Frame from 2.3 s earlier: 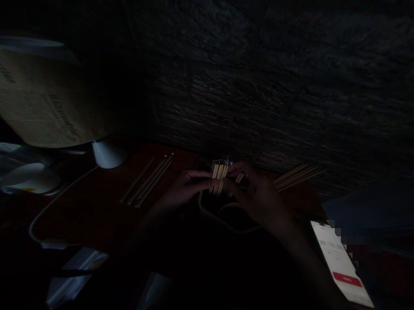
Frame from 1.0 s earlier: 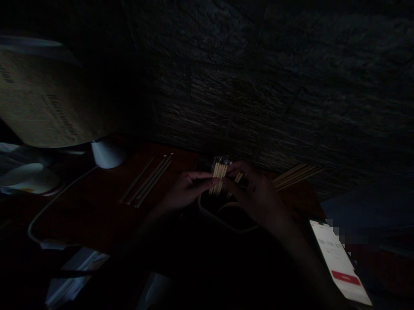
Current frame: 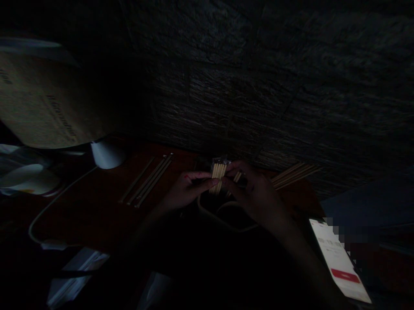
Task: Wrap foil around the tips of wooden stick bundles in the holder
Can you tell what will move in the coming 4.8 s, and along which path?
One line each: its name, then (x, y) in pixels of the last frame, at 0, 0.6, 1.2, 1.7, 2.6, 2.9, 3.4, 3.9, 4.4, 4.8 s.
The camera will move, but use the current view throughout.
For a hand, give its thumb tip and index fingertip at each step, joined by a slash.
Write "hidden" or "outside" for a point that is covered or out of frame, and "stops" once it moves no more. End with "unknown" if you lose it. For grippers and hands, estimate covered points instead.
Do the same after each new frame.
right hand: (225, 178)/(224, 171) (226, 178)/(224, 171) (226, 179)/(224, 171) (226, 179)/(225, 170) (234, 181)/(230, 170) (239, 179)/(230, 172) (240, 174)/(238, 162) (233, 177)/(232, 164) (231, 175)/(231, 167) (230, 175)/(230, 168)

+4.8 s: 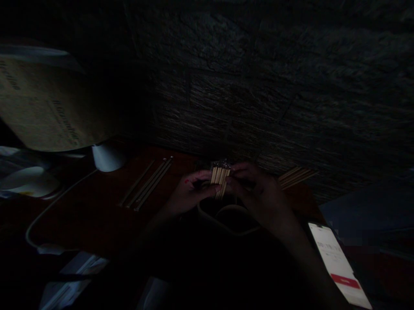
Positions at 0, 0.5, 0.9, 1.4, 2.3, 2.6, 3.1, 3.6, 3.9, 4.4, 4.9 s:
right hand: (230, 178)/(230, 171) (231, 178)/(230, 171) (229, 179)/(228, 170) (226, 182)/(220, 176) (225, 183)/(219, 176) (224, 183)/(220, 175) (233, 181)/(227, 176) stops

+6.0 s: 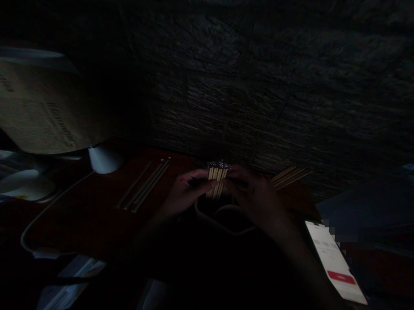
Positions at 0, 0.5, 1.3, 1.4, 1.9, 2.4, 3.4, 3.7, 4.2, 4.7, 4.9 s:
left hand: (217, 183)/(217, 175) (217, 182)/(217, 175) (217, 183)/(218, 176) (218, 183)/(218, 175) (215, 171)/(212, 159) (185, 142)/(190, 139) (180, 176)/(183, 176) (184, 177)/(186, 178) (192, 148)/(189, 137) (219, 153)/(223, 139) (219, 157)/(225, 147)
right hand: (227, 180)/(221, 173) (227, 180)/(225, 168) (226, 181)/(227, 168) (226, 181)/(227, 168) (230, 175)/(229, 166) (243, 172)/(241, 162) (242, 244)/(244, 260) (251, 235)/(251, 243) (242, 183)/(243, 156) (219, 177)/(235, 144) (220, 179)/(237, 144)

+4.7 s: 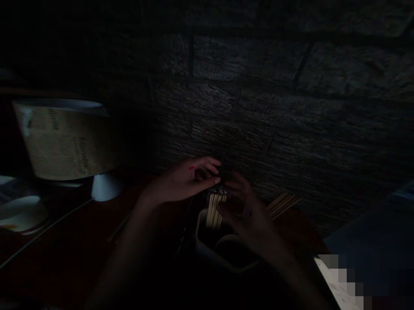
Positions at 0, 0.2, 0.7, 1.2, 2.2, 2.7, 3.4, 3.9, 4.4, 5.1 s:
left hand: (219, 180)/(222, 168) (219, 184)/(224, 175) (221, 190)/(227, 183) (221, 193)/(227, 185) (222, 196)/(227, 190) (224, 194)/(229, 186) (225, 188)/(230, 185) stops
right hand: (219, 204)/(233, 172) (220, 205)/(234, 173) (218, 207)/(230, 174) (224, 207)/(233, 176) (225, 207)/(226, 183) (224, 207)/(224, 185) (223, 206)/(225, 184) (217, 208)/(222, 182) stops

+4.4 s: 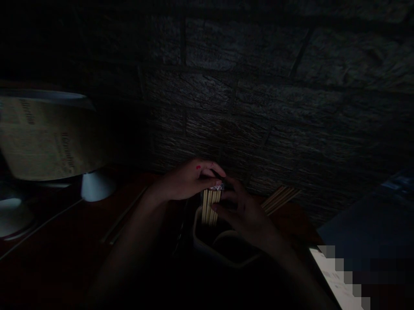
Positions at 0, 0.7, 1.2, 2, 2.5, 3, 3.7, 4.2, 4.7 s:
left hand: (221, 183)/(227, 178) (222, 184)/(228, 178) (207, 192)/(211, 182) (211, 196)/(217, 186) (216, 193)/(220, 184) (216, 195)/(220, 185) (213, 177)/(205, 176) unknown
right hand: (214, 204)/(219, 175) (215, 205)/(219, 176) (212, 205)/(221, 175) (213, 203)/(220, 175) (213, 203)/(220, 174) (218, 204)/(224, 174) (316, 301)/(313, 258) outside/(335, 285) (305, 300)/(292, 278)

